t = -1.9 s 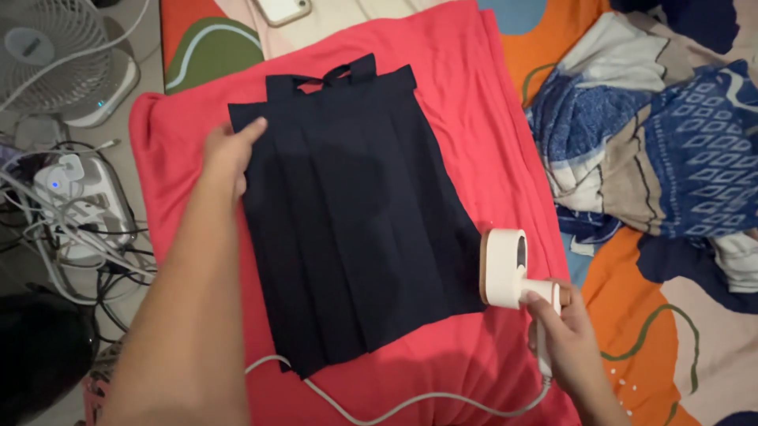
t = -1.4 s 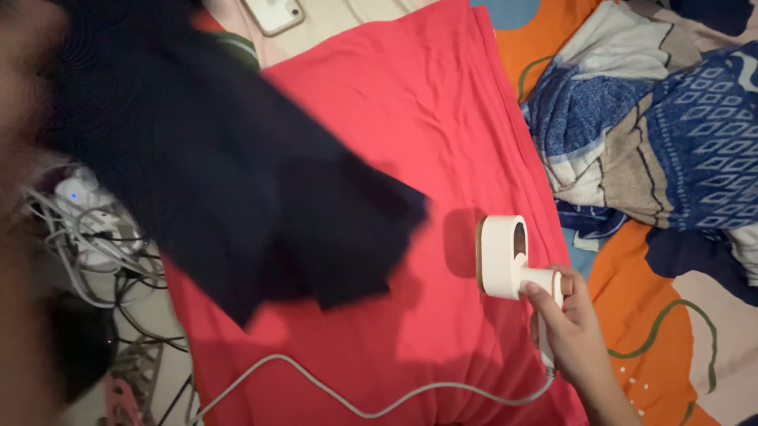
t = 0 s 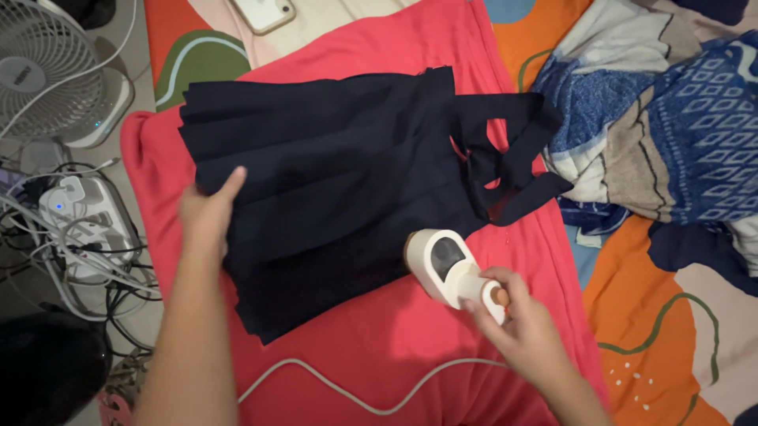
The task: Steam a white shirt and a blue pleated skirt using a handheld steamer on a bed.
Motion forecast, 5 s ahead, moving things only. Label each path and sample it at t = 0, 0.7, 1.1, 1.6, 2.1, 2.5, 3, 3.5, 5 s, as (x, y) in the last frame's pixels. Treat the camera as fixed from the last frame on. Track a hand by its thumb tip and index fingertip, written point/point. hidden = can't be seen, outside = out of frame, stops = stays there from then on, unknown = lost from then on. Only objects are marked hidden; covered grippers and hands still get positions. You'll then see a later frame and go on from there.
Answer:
navy pleated skirt with straps: (343, 189) (343, 182) (334, 193) (332, 210) (323, 195) (326, 194) (324, 194) (329, 200) (305, 175)
white handheld steamer: (450, 272) (387, 178) (367, 179) (322, 184) (379, 149) (367, 129) (355, 121) (371, 113) (391, 87)
left hand: (238, 172)/(219, 176) (231, 169)/(241, 173) (271, 213)/(229, 181) (237, 193)/(233, 189) (224, 195)/(230, 190) (223, 193)/(237, 193) (223, 196)/(239, 193) (227, 199)/(239, 198) (234, 112)/(225, 93)
right hand: (472, 306)/(485, 276) (396, 193)/(415, 168) (370, 194)/(391, 169) (337, 198)/(355, 176) (380, 169)/(404, 151) (364, 153)/(388, 132) (348, 136)/(375, 121) (363, 129)/(389, 112) (403, 105)/(420, 81)

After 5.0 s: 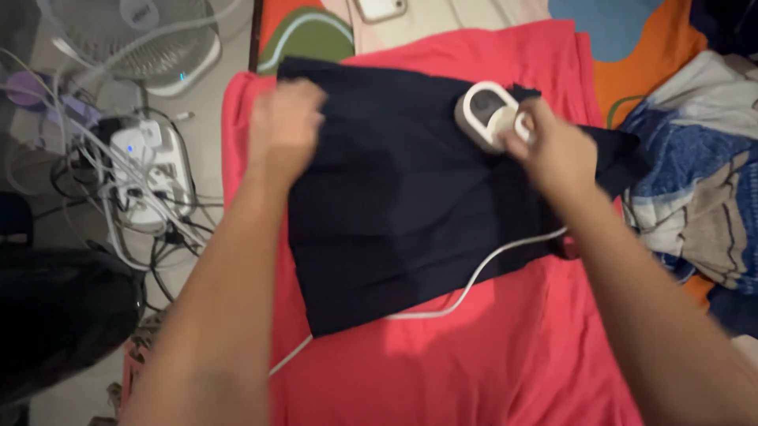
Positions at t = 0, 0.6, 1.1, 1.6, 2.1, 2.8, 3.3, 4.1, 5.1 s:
navy pleated skirt with straps: (403, 195) (399, 197) (399, 197) (399, 197) (399, 197) (412, 194) (411, 193) (422, 188) (425, 187)
white handheld steamer: (491, 118) (372, 106) (311, 104) (532, 128) (543, 193) (476, 188) (496, 175) (355, 255) (421, 257)
left hand: (325, 117)/(320, 97) (278, 123)/(266, 92) (276, 119)/(265, 89) (296, 138)/(285, 118) (281, 142)/(282, 148) (299, 190)/(298, 191) stops
right hand: (501, 139)/(523, 118) (392, 123)/(401, 95) (344, 122)/(347, 87) (543, 149)/(576, 123) (550, 217)/(582, 190) (475, 213)/(493, 183) (490, 198)/(512, 170) (386, 269)/(387, 238) (445, 283)/(451, 247)

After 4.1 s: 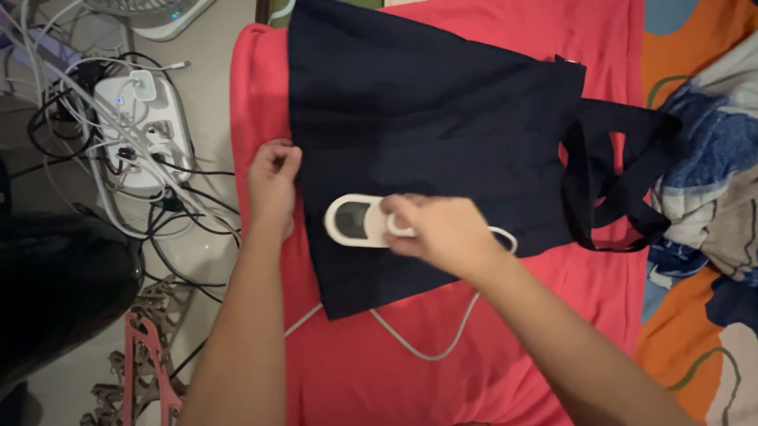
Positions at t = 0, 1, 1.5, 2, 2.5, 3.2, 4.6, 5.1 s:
navy pleated skirt with straps: (432, 154) (433, 153) (426, 160) (417, 162) (441, 190) stops
white handheld steamer: (365, 221) (431, 225) (478, 242) (497, 293) (577, 206) (575, 119) (583, 260) (579, 241)
left hand: (296, 150)/(294, 152) (300, 152)/(297, 154) (299, 152)/(297, 154) (294, 157)/(289, 157) (534, 263)/(524, 218) (530, 263)/(519, 216) stops
right hand: (397, 236)/(399, 204) (455, 252)/(463, 216) (490, 264)/(501, 234) (513, 320)/(528, 290) (584, 222)/(610, 207) (579, 141)/(604, 135) (578, 269)/(605, 248) (579, 259)/(606, 245)

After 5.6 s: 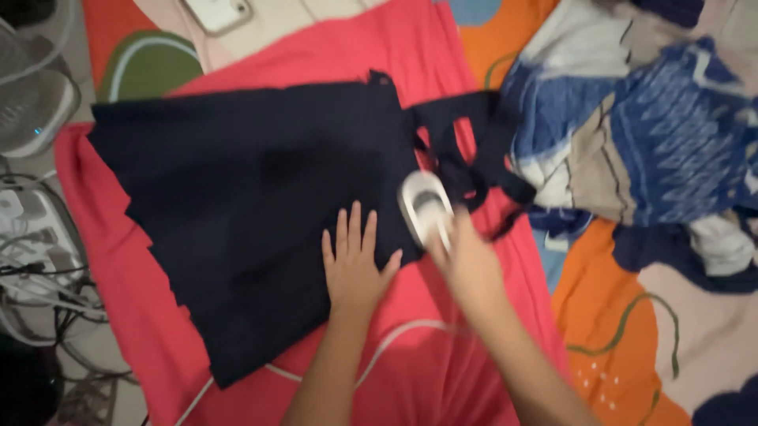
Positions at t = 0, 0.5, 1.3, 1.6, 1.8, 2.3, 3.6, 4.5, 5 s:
navy pleated skirt with straps: (278, 201) (264, 200) (239, 183) (228, 184) (232, 184) (237, 180) (228, 180) (200, 199) (150, 190)
white handheld steamer: (428, 211) (514, 283) (491, 275) (496, 273) (506, 274) (517, 276) (549, 253) (521, 267) (378, 185)
left hand: (398, 248)/(370, 208) (365, 238)/(364, 204) (311, 247)/(283, 249) (373, 228)/(371, 217) (366, 265)/(348, 261) (454, 265)/(439, 264) (472, 282)/(481, 246) (395, 239)/(396, 210) (357, 245)/(321, 198)
right hand: (431, 231)/(454, 211) (524, 314)/(546, 297) (507, 309)/(525, 291) (512, 308)/(531, 289) (520, 307)/(541, 288) (530, 312)/(549, 294) (562, 291)/(590, 272) (543, 311)/(569, 282) (400, 221)/(421, 192)

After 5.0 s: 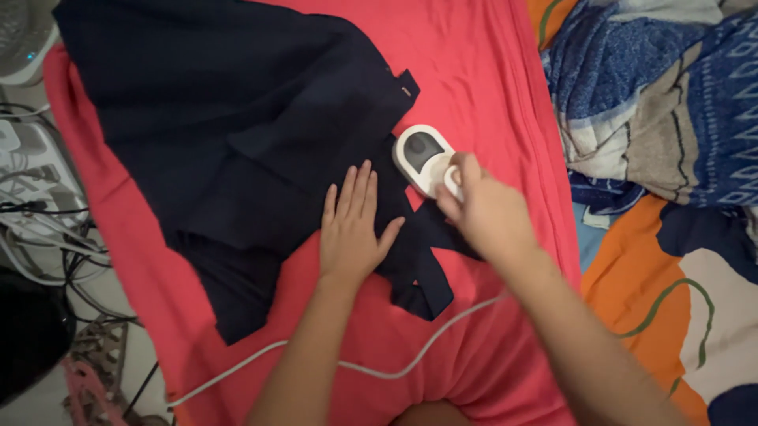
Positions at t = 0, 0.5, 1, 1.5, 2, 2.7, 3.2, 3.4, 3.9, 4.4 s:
white handheld steamer: (428, 163) (413, 162) (432, 199) (469, 222) (491, 213) (394, 189) (399, 188) (431, 251) (394, 246) (382, 243)
left hand: (400, 220)/(370, 173) (400, 227)/(356, 175) (389, 222)/(356, 174) (366, 155)/(367, 118) (372, 151)/(379, 126) (364, 142)/(381, 127) (364, 142)/(382, 119) (359, 168)/(369, 135) (326, 210)/(338, 178) (327, 203)/(342, 175)
right hand: (446, 198)/(468, 172) (435, 197)/(451, 168) (445, 219)/(460, 188) (483, 252)/(499, 220) (512, 249)/(540, 215) (410, 230)/(431, 203) (413, 229)/(434, 203) (434, 271)/(456, 240) (414, 274)/(423, 242) (401, 278)/(418, 246)

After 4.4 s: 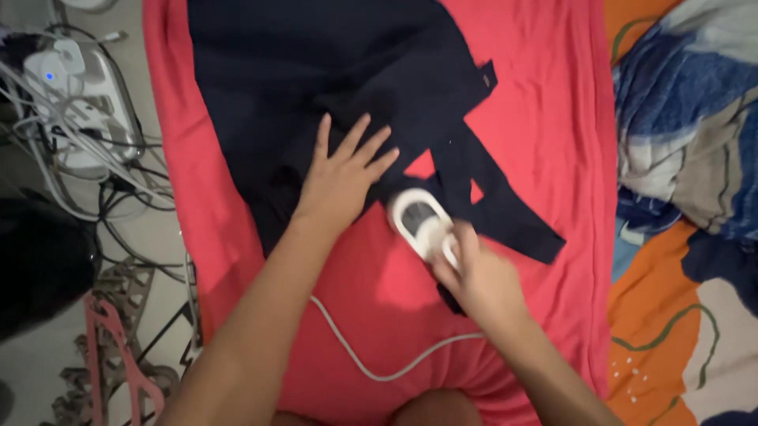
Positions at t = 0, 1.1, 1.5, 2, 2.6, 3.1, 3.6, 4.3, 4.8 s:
navy pleated skirt with straps: (338, 95) (342, 53) (329, 70) (336, 75) stops
white handheld steamer: (423, 226) (509, 255) (497, 253) (409, 211) (397, 234) (424, 240) (421, 236) (463, 230) (553, 256)
left hand: (374, 177)/(394, 152) (305, 68)/(246, 35) (385, 210)/(364, 202) (370, 272)/(361, 274) (365, 276)/(358, 277) (365, 281)/(359, 283) (367, 281)/(360, 283) (367, 279)/(361, 282) (368, 270)/(361, 268)
right hand: (437, 263)/(459, 234) (526, 295)/(552, 268) (515, 290)/(540, 266) (412, 241)/(439, 220) (403, 265)/(427, 239) (429, 255)/(454, 235) (425, 260)/(450, 239) (465, 261)/(493, 241) (553, 285)/(587, 276)

